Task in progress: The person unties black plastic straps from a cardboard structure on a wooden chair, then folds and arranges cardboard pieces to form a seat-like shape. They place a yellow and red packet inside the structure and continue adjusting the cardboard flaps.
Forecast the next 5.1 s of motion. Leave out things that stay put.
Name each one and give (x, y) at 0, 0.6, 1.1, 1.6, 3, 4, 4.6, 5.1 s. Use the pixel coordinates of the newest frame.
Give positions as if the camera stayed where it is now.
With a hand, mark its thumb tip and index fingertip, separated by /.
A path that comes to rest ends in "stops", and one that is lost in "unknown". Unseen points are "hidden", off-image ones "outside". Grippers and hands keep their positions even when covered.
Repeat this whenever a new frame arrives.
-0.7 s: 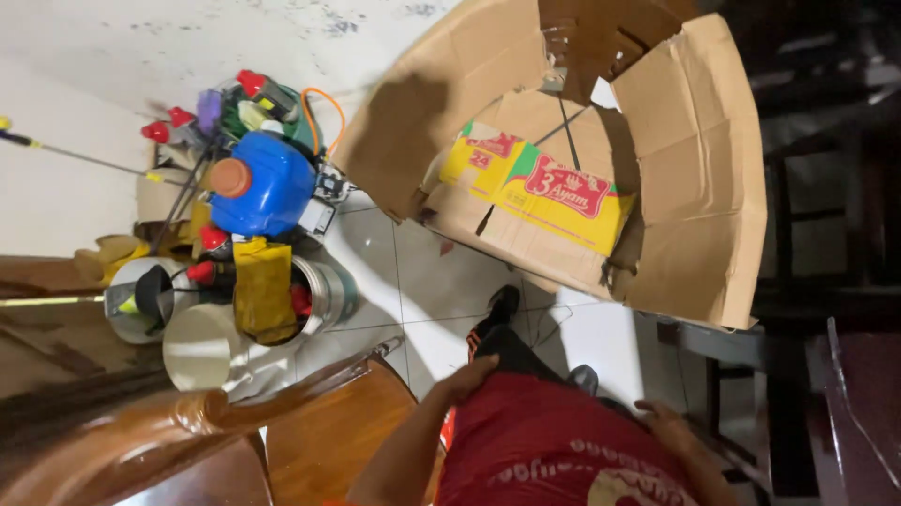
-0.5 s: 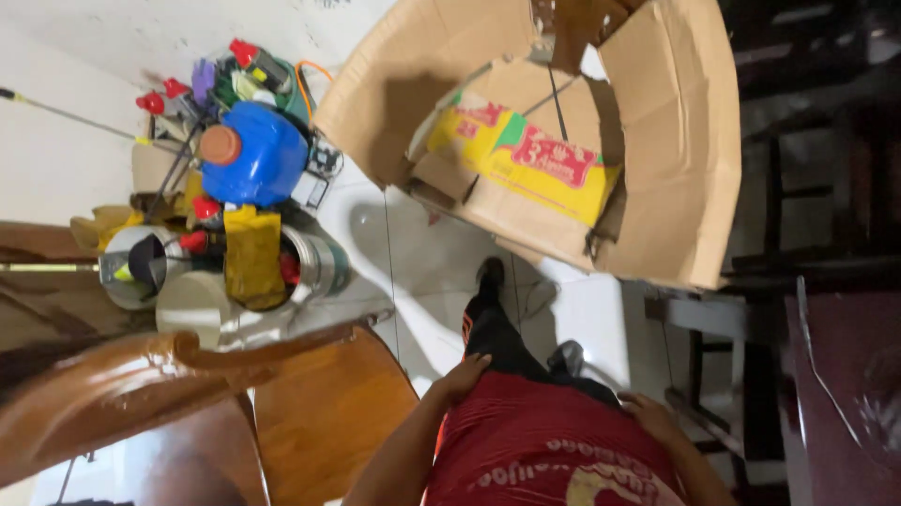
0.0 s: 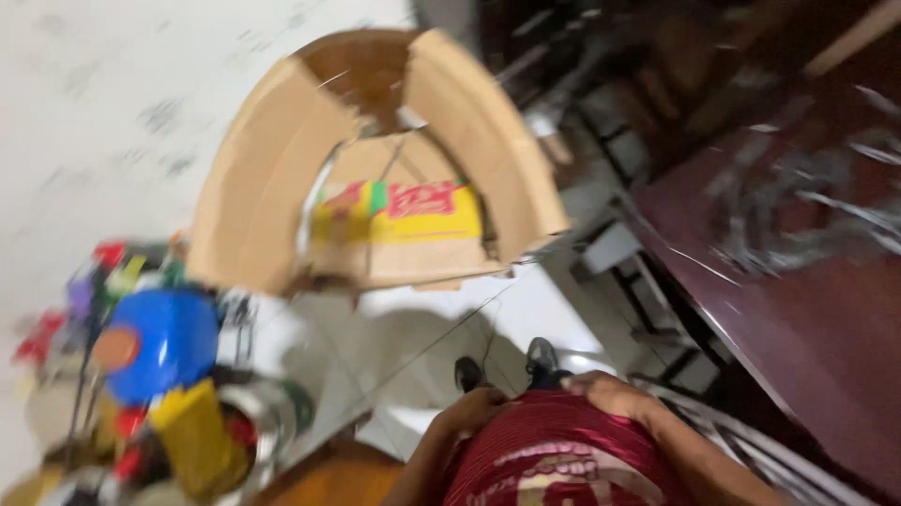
gray-black plastic strap: hidden hidden hidden (781, 227) (730, 238) (612, 233) (593, 237) (649, 286)
left hand: (514, 405)/(510, 414) (485, 395)/(482, 403) (386, 419)/(387, 419) (485, 392)/(482, 398) (719, 235)/(746, 234) (342, 186)/(361, 200) (338, 265)/(324, 244) (679, 292)/(668, 242)
right hand: (563, 385)/(561, 400) (553, 389)/(554, 394) (741, 317)/(745, 311) (768, 244)/(788, 222) (744, 233)/(738, 242) (854, 240)/(859, 255) (860, 232)/(866, 250) (667, 270)/(658, 285)

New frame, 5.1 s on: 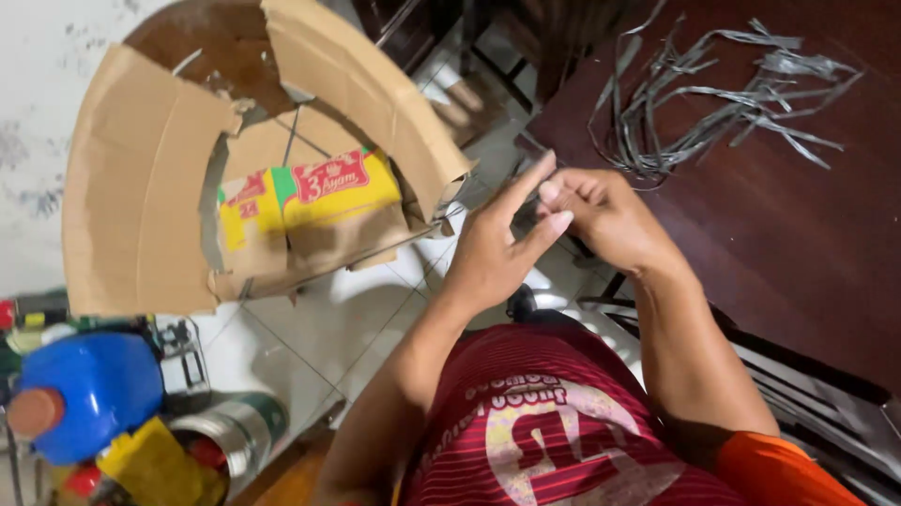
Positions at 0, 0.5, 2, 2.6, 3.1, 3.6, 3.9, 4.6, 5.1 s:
gray-black plastic strap: (531, 211) (586, 203) (507, 228) (488, 260) (458, 293) (388, 322) (381, 305) (350, 317) (333, 278)
left hand: (554, 210)/(537, 162) (528, 188)/(534, 197) (488, 232)/(491, 234) (475, 266)/(478, 267) (441, 302)/(446, 303) (376, 323)/(383, 322) (363, 321)/(368, 325) (315, 322)/(323, 324) (336, 273)/(343, 275)
right hand: (548, 191)/(542, 208) (681, 150)/(662, 166) (514, 222)/(524, 259) (499, 245)/(510, 274) (471, 283)/(483, 305) (396, 330)/(405, 347) (399, 277)/(406, 310) (376, 305)/(385, 326) (330, 270)/(357, 300)

